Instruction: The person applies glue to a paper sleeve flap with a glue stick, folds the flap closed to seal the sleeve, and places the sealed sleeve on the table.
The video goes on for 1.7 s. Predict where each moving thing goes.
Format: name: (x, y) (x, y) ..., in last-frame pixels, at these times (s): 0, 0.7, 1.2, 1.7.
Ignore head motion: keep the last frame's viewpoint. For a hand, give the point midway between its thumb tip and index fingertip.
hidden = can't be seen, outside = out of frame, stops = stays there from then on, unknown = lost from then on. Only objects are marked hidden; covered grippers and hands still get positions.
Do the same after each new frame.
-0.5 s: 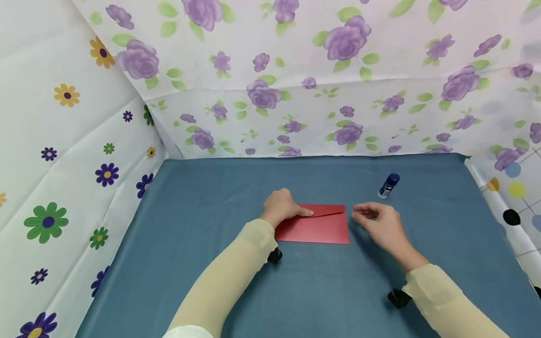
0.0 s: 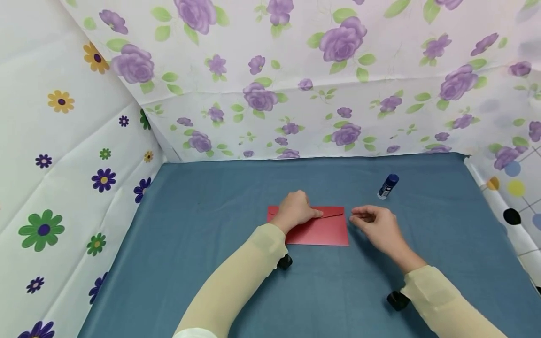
left hand: (310, 214) (323, 213) (302, 212) unknown

